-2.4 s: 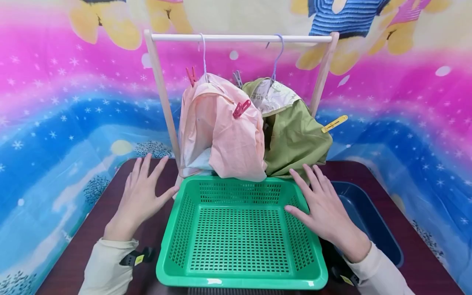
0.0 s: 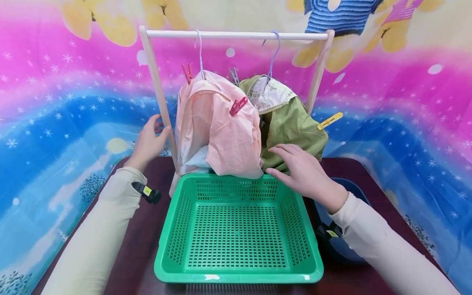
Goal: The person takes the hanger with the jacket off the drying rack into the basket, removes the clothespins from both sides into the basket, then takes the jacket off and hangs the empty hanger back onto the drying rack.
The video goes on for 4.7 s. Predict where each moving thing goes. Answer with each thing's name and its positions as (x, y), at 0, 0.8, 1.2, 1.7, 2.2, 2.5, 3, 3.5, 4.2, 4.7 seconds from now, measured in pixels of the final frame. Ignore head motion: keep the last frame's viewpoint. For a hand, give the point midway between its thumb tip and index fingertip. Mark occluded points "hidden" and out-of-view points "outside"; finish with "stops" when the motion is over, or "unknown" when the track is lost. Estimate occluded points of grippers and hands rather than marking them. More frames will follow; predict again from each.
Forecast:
red clothespin: (238, 106) (238, 106) (238, 106) (238, 106) (247, 103) (248, 103) (248, 102) (251, 98) stops
red clothespin: (187, 74) (187, 74) (187, 74) (187, 74) (182, 74) (182, 74) (180, 75) (179, 72) (174, 77) (172, 72)
right hand: (270, 161) (261, 146) (253, 131) (243, 121) (244, 118) (247, 117) (247, 118) (256, 115) (252, 110) (255, 111)

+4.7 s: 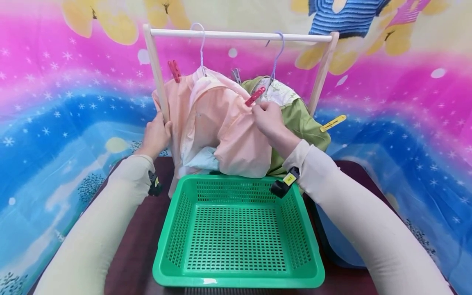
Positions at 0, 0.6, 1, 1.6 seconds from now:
pink jacket: (218, 124) (219, 119) (221, 116) (227, 118)
pale lavender hanger: (203, 68) (208, 60) (208, 56) (220, 55)
red clothespin: (255, 96) (262, 90) (266, 87) (280, 87)
red clothespin: (174, 71) (177, 61) (175, 58) (184, 58)
right hand: (258, 112) (264, 107) (268, 103) (279, 100)

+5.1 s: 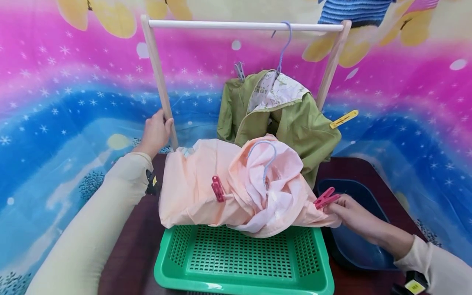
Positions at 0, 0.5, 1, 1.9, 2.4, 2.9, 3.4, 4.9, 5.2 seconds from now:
pale lavender hanger: (265, 175) (261, 178) (261, 178) (261, 177) (260, 176) (259, 175) (258, 172) (258, 166) (258, 167)
left hand: (172, 117) (172, 117) (172, 117) (169, 120) (195, 164) (201, 209) (202, 220) (205, 202) (205, 201)
right hand: (334, 214) (333, 215) (332, 216) (331, 215) (330, 215) (326, 217) (322, 212) (317, 206) (318, 208)

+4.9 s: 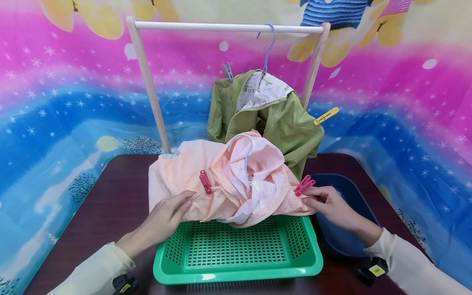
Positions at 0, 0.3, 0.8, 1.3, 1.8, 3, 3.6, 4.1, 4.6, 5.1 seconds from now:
red clothespin: (304, 186) (304, 186) (307, 189) (306, 190) (307, 191) (326, 183) (325, 182) (325, 185) (320, 190) (321, 193)
right hand: (303, 199) (304, 201) (312, 186) (312, 184) (314, 187) (336, 176) (335, 179) (330, 186) (328, 191) (331, 194)

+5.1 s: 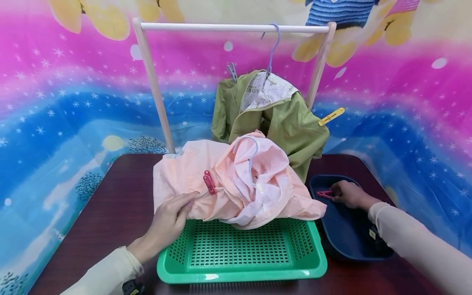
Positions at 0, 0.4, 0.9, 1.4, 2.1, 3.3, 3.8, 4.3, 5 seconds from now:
right hand: (336, 195) (334, 197) (337, 192) (342, 185) (320, 186) (287, 192) (265, 200) (244, 207) (213, 183)

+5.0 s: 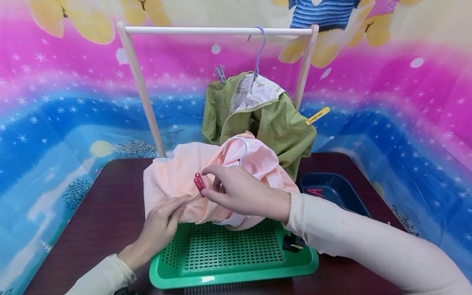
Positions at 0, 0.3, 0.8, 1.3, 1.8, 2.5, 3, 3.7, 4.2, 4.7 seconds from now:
red clothespin: (200, 184) (200, 184) (201, 184) (201, 186) (200, 186) (199, 184) (211, 191) (243, 189) (261, 186) (281, 182)
right hand: (204, 185) (198, 180) (200, 186) (199, 185) (199, 188) (200, 184) (214, 194) (248, 189) (268, 182) (287, 178)

